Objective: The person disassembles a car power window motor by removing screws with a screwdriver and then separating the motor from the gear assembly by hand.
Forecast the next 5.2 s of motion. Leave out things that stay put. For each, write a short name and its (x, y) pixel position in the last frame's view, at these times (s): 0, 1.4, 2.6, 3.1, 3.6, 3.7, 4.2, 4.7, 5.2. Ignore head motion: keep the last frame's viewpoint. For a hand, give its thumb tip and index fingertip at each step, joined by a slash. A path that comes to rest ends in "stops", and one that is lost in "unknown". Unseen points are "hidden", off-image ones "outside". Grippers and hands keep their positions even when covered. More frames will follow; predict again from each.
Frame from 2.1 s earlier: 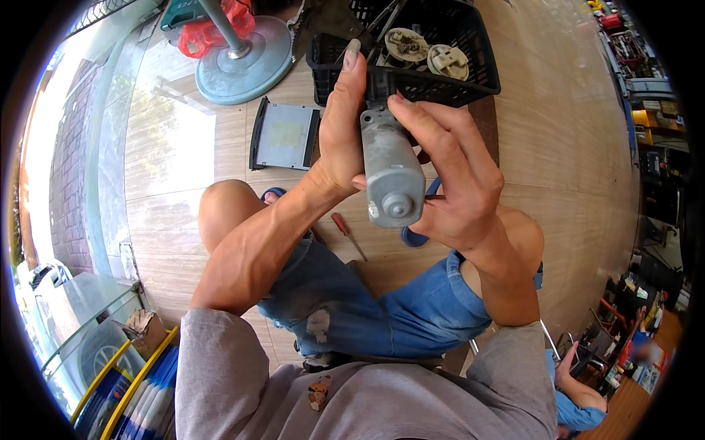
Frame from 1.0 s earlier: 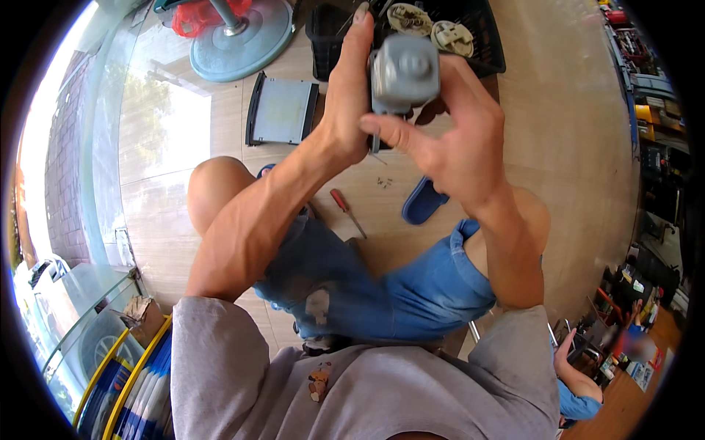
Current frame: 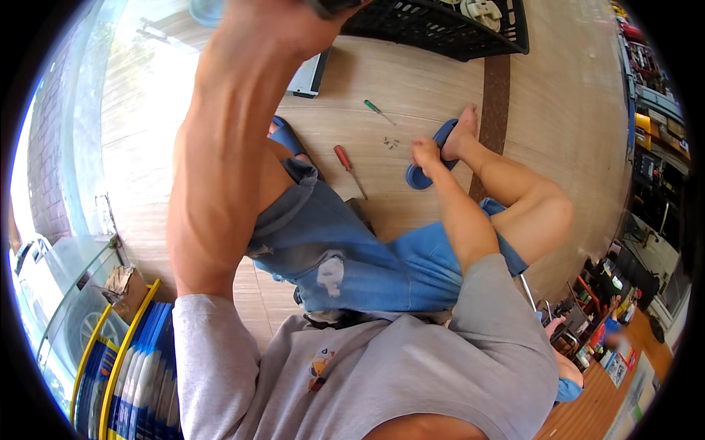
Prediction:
silver and black power window motor: (334, 5) outside outside outside (476, 2) (476, 3) outside (493, 4) (495, 4)
small metal screw: hidden hidden outside (486, 11) (490, 21) (495, 21) (496, 21) hidden hidden
left hand: outside outside/(434, 1) outside outside outside outside outside/(462, 9) outside/(458, 7) outside/(455, 8)
right hand: (414, 143)/(414, 139) (398, 143)/(398, 141) outside (505, 20)/(498, 1) (500, 33)/(507, 20) (502, 33)/(510, 21) (504, 31)/(513, 24) (499, 30)/(507, 27) (502, 36)/(506, 31)

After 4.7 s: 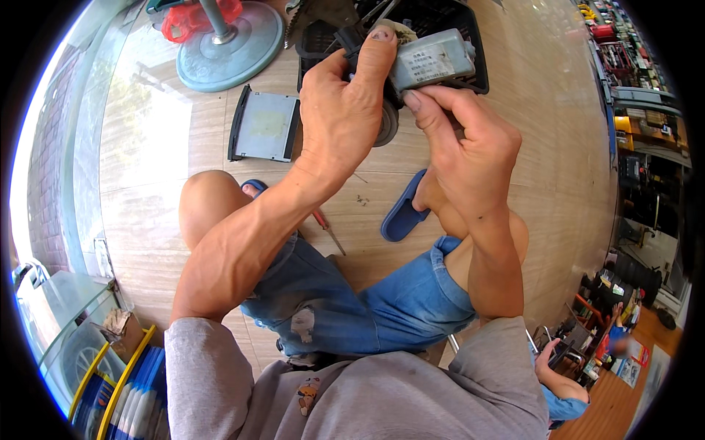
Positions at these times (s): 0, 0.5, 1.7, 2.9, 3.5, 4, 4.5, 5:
silver and black power window motor: (410, 73) (412, 72) (337, 54) (377, 73) (380, 78) (366, 67) (371, 75) (372, 86)
left hand: (385, 33)/(383, 82) (391, 34)/(381, 83) (319, 31)/(323, 31) (351, 40)/(357, 64) (357, 42)/(362, 57) (345, 27)/(360, 57) (350, 34)/(359, 72) (350, 44)/(348, 84)
right hand: (413, 101)/(422, 95) (416, 106)/(423, 97) (389, 108)/(390, 110) (388, 114)/(389, 102) (392, 116)/(389, 105) (379, 106)/(382, 105) (383, 111)/(385, 117) (388, 122)/(389, 121)

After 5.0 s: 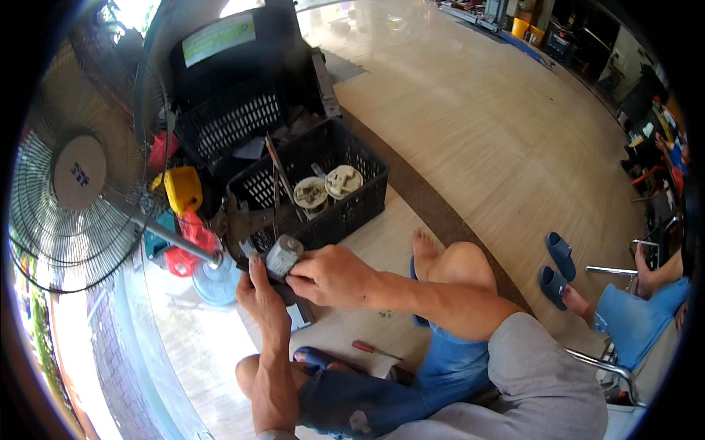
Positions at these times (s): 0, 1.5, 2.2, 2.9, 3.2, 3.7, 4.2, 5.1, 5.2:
silver and black power window motor: (281, 265) (234, 274) (239, 270) (274, 269) (300, 269) stops
red-handled screwdriver: (374, 350) (374, 350) (366, 339) (303, 200) (338, 194) (338, 205) (316, 214) stops
small metal screw: hidden hidden hidden (286, 281) (307, 282) (314, 278) (308, 279) stops
left hand: (251, 256)/(270, 273) (201, 263)/(229, 262) (211, 264)/(235, 259) (248, 262)/(280, 262) (273, 258)/(298, 262) (280, 253)/(309, 259) (274, 253)/(301, 259) (276, 253)/(304, 264) (276, 252)/(305, 265)
right hand: (294, 282)/(299, 278) (363, 344)/(364, 326) (366, 338)/(357, 322) (289, 189)/(271, 102) (336, 181)/(316, 107) (340, 192)/(333, 116) (319, 203)/(306, 129) (317, 206)/(301, 134) (317, 207)/(300, 137)

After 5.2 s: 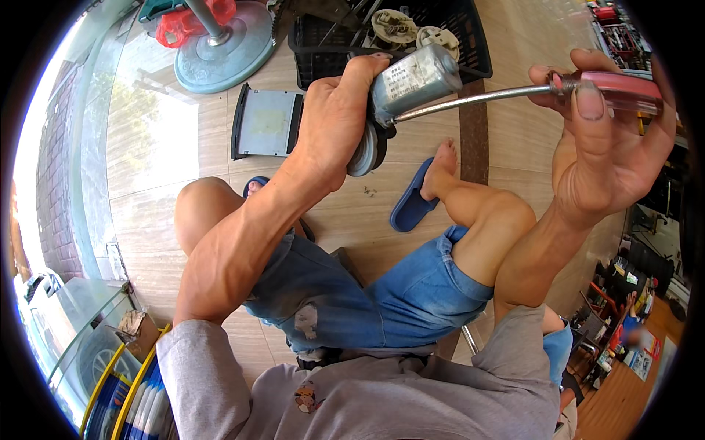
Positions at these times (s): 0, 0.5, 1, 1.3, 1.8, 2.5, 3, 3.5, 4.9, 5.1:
red-handled screwdriver: (549, 89) (541, 88) (541, 93) (544, 96) (536, 98) (536, 106) (530, 104) (531, 106) (526, 102) (519, 95)

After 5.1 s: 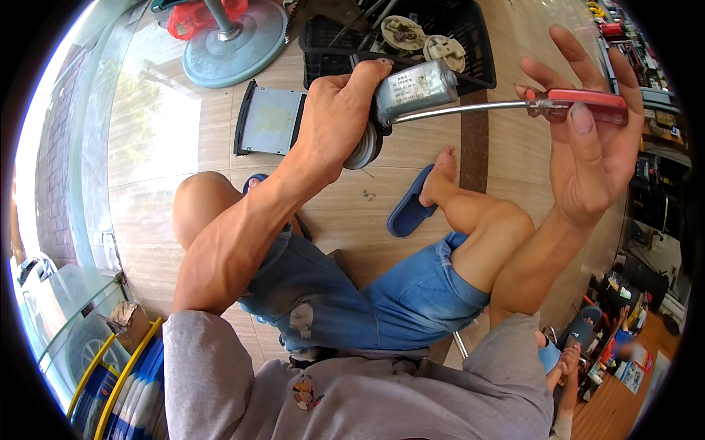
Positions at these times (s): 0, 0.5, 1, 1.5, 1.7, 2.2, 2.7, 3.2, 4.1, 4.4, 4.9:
silver and black power window motor: (395, 101) (397, 106) (395, 104) (400, 110) (399, 103) (398, 106) (401, 104) (399, 103) (309, 102) (323, 104) (319, 106)
red-handled screwdriver: (524, 103) (520, 106) (518, 103) (518, 107) (523, 108) (518, 109) (524, 110) (526, 116) (457, 133) (403, 218) (390, 230)
left hand: (382, 65)/(393, 104) (386, 69)/(393, 108) (382, 66)/(387, 107) (385, 75)/(389, 112) (384, 69)/(389, 108) (384, 72)/(391, 111) (387, 68)/(393, 105) (385, 68)/(390, 108) (294, 6)/(341, 18) (273, 20)/(317, 34) (294, 4)/(334, 24)
right hand: (595, 109)/(604, 46) (582, 101)/(601, 49) (569, 91)/(588, 48) (562, 96)/(583, 47) (578, 119)/(599, 51) (563, 119)/(583, 66) (579, 130)/(600, 63) (571, 136)/(601, 97) (452, 94)/(452, 85) (386, 186)/(387, 184) (376, 196)/(379, 191)

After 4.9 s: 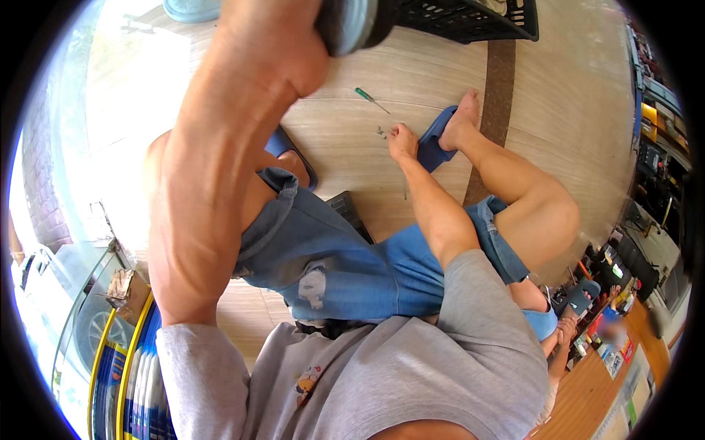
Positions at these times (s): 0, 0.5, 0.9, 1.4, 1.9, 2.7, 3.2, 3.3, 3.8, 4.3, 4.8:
silver and black power window motor: (355, 22) (442, 31) (510, 66) (528, 109) (569, 180) (502, 124) (503, 128) (501, 126) (492, 111) (497, 103) (498, 99)
red-handled screwdriver: (403, 170) hidden hidden hidden (635, 146) (584, 126) (575, 124) (574, 116) (573, 107) (579, 109) (583, 111)
small metal screw: hidden hidden hidden hidden (628, 62) (520, 114) (517, 119) (520, 115) (513, 103) (512, 93) (514, 90)
right hand: (389, 133)/(393, 129) (386, 133)/(388, 133) (388, 129)/(390, 126) (412, 106)/(416, 102) (632, 76)/(621, 68) (537, 133)/(534, 113) (530, 136)/(528, 114) (528, 134)/(527, 103) (522, 119)/(523, 81) (528, 102)/(529, 67) (527, 100)/(530, 68)

